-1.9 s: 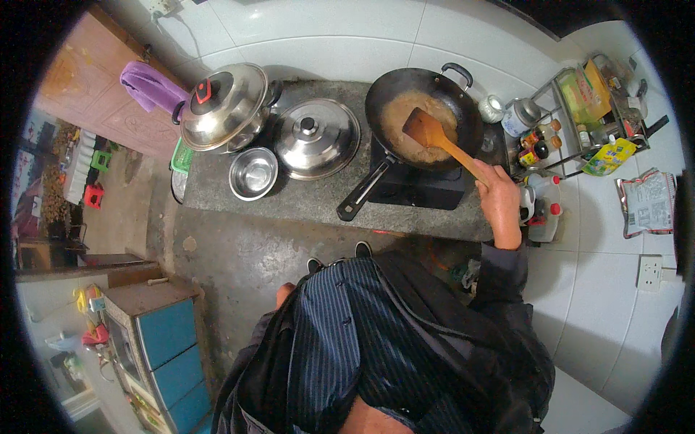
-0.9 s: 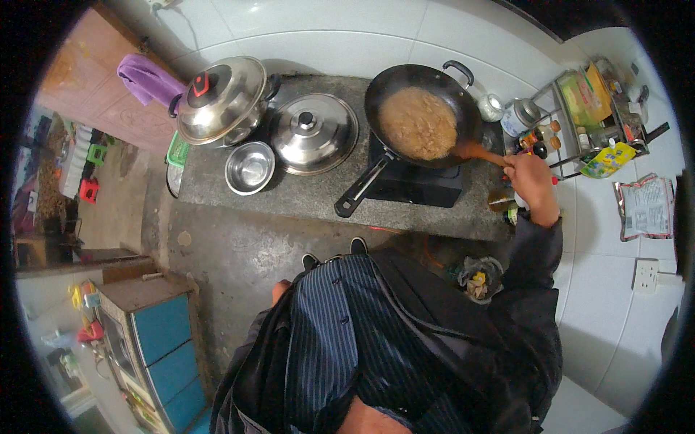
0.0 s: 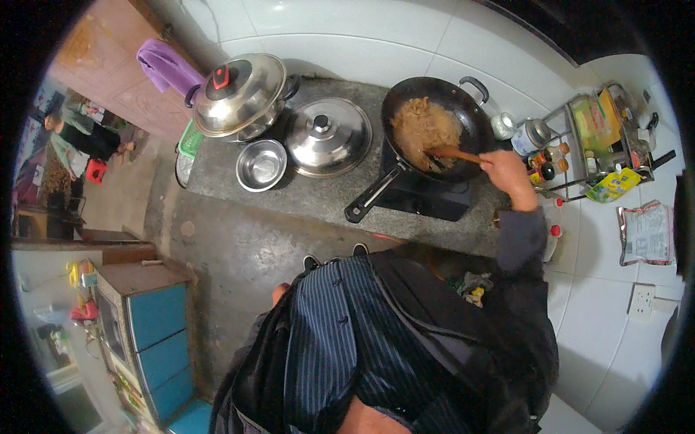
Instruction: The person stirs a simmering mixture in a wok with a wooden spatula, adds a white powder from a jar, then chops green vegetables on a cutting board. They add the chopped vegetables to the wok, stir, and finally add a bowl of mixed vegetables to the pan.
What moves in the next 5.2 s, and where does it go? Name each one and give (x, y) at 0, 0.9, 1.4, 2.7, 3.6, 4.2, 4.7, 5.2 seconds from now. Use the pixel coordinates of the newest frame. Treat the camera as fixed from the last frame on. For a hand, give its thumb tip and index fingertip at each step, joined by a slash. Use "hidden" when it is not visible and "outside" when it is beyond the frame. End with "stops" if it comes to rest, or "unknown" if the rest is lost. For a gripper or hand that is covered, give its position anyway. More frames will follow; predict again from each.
wooden spatula: (458, 154) (442, 143) (449, 131) (464, 167) (437, 208) hidden hidden hidden
left hand: (293, 288)/(289, 292) (292, 283)/(287, 289) (296, 289)/(291, 291) (297, 283)/(289, 289) (283, 337)/(287, 344) (291, 381)/(301, 384) (255, 404)/(264, 403) (235, 413)/(241, 415)
right hand: (483, 162)/(482, 157) (463, 151)/(465, 152) (469, 140)/(467, 136) (487, 187)/(487, 178) (374, 193)/(374, 167) (213, 329)/(204, 323) (172, 362)/(169, 358) (160, 377)/(158, 373)

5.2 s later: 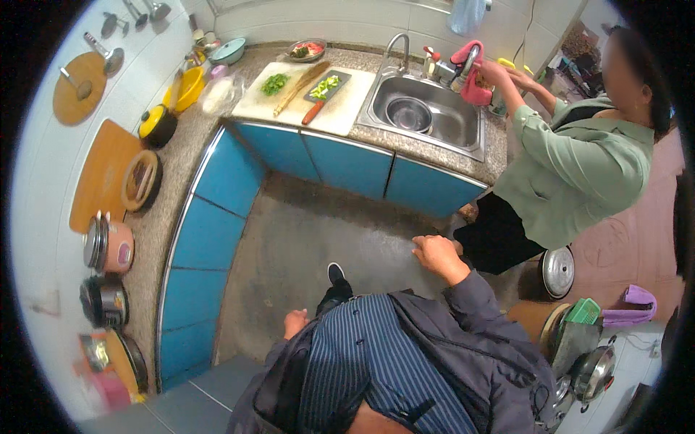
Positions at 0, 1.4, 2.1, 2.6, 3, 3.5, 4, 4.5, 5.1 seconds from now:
straw whisk brush: (301, 86) (306, 78) (381, 106) (385, 140) (392, 161) (433, 200) (476, 323) (489, 432) outside
cleaver with wooden handle: (325, 89) (325, 89) (327, 86) (329, 89) (327, 89) (361, 100) (471, 196) (540, 350) (551, 432)
chopped green vegetable stalks: (326, 86) (326, 86) (326, 86) (328, 85) (327, 85) (361, 97) (472, 193) (534, 345) (547, 422)
left hand: (307, 311)/(302, 315) (263, 163)/(259, 167) (323, 126)/(312, 121) (321, 124)/(313, 118) (319, 122)/(314, 119) (336, 131)/(332, 126) (425, 202)/(426, 193) (507, 327)/(513, 321) (541, 414)/(546, 410)
right hand: (415, 253)/(417, 244) (280, 108)/(289, 106) (368, 159)/(383, 141) (367, 190)/(385, 180) (364, 208)/(380, 205) (388, 238)/(405, 239) (421, 333)/(434, 339) (439, 423)/(443, 429) outside

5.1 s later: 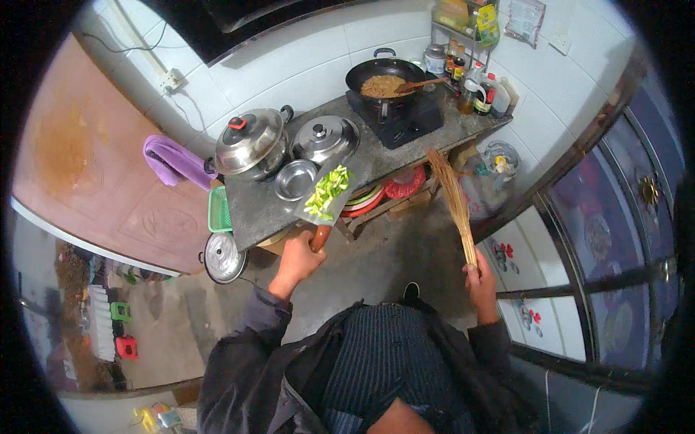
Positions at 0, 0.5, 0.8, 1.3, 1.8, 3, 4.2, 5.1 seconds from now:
wooden spatula: (419, 84) (419, 84) (419, 84) (419, 84) (419, 84) (419, 84) (419, 84) (407, 77)
straw whisk brush: (455, 206) (416, 96) (372, 87) (408, 69) (400, 63) (329, 115) (306, 128) (332, 168)
cleaver with wooden handle: (328, 197) (355, 95) (370, 77) (362, 79) (356, 81) (292, 105) (299, 101) (284, 167)
chopped green vegetable stalks: (328, 192) (353, 102) (370, 86) (397, 82) (394, 83) stops
left hand: (321, 250)/(312, 243) (345, 135)/(336, 132) (355, 108)/(346, 105) (357, 102)/(346, 104) (356, 104)/(355, 111) (311, 127)/(318, 131) (331, 125)/(328, 130) (332, 160)/(329, 168)
right hand: (469, 266)/(474, 250) (453, 142)/(452, 123) (419, 113)/(410, 94) (436, 91)/(431, 76) (435, 86)/(431, 72) (380, 145)/(371, 123) (378, 144)/(359, 119) (426, 73)/(421, 72)

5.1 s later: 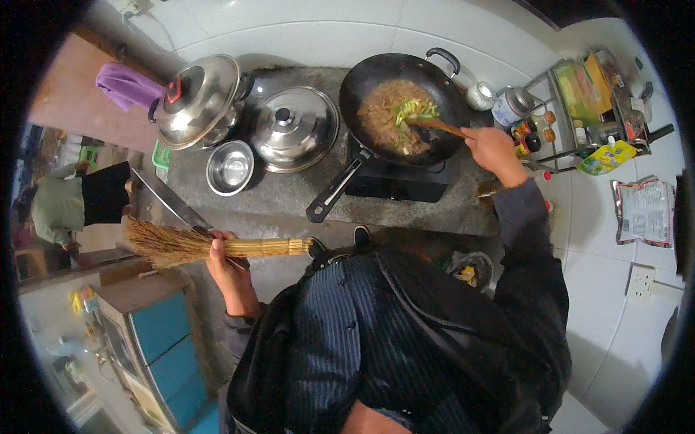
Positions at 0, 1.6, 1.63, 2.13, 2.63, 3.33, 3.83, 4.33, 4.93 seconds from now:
wooden spatula: (439, 125) (451, 128) (459, 139) (412, 98) (414, 106) (430, 108) (450, 111) (429, 89) (426, 115)
chopped green vegetable stalks: (414, 112) (390, 104) (389, 104) (399, 118) (403, 116) (391, 108) (395, 115) (401, 114) (398, 121)
right hand: (471, 139)/(466, 130) (482, 139)/(472, 128) (488, 147)/(478, 138) (439, 111)/(434, 103) (447, 119)/(444, 116) (461, 120)/(455, 111) (481, 124)/(475, 116) (446, 106)/(445, 104) (454, 131)/(449, 125)

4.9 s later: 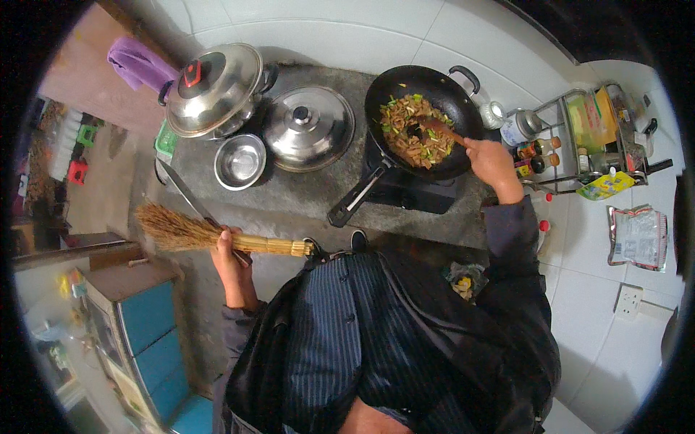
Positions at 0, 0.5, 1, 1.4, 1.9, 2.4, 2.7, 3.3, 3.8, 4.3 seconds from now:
wooden spatula: (445, 130) (473, 167) (446, 139) (454, 160) (463, 170) stops
straw whisk brush: (223, 239) (225, 242) (228, 250) (231, 269) (204, 305) (183, 371) (176, 375) (128, 379) (123, 370) (117, 364)
cleaver with wooden handle: (192, 200) (195, 203) (195, 211) (194, 233) (154, 295) (152, 387) (167, 384) (160, 415) (150, 412) (133, 395)
left hand: (223, 233)/(225, 229) (226, 235)/(227, 231) (229, 244)/(232, 240) (230, 263)/(233, 258) (209, 307)/(210, 302) (184, 373)/(186, 370) (201, 377)/(201, 381) (177, 402)/(182, 406) (166, 407)/(169, 410) (148, 396)/(151, 399)
right hand: (469, 148)/(464, 141) (495, 178)/(490, 167) (472, 161)/(467, 150) (479, 187)/(474, 172) (373, 214)/(372, 186) (203, 364)/(181, 360) (165, 358)/(155, 361) (132, 374)/(129, 370) (126, 373)/(120, 367) (124, 369)/(119, 362)

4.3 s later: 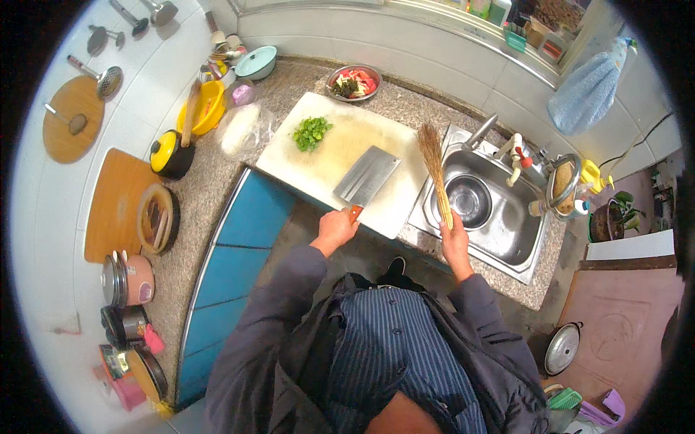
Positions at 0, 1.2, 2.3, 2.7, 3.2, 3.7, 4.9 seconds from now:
straw whisk brush: (437, 174) (431, 142) (431, 142) hidden hidden hidden hidden
cleaver with wooden handle: (366, 180) (344, 154) (344, 154) hidden hidden hidden hidden
steel bowl of mixed vegetables: (354, 84) (351, 81) outside outside outside outside outside
left hand: (358, 224)/(346, 219) (304, 200)/(297, 197) outside/(411, 429) outside outside outside outside
right hand: (442, 224)/(452, 211) (377, 102)/(378, 104) outside outside outside outside outside

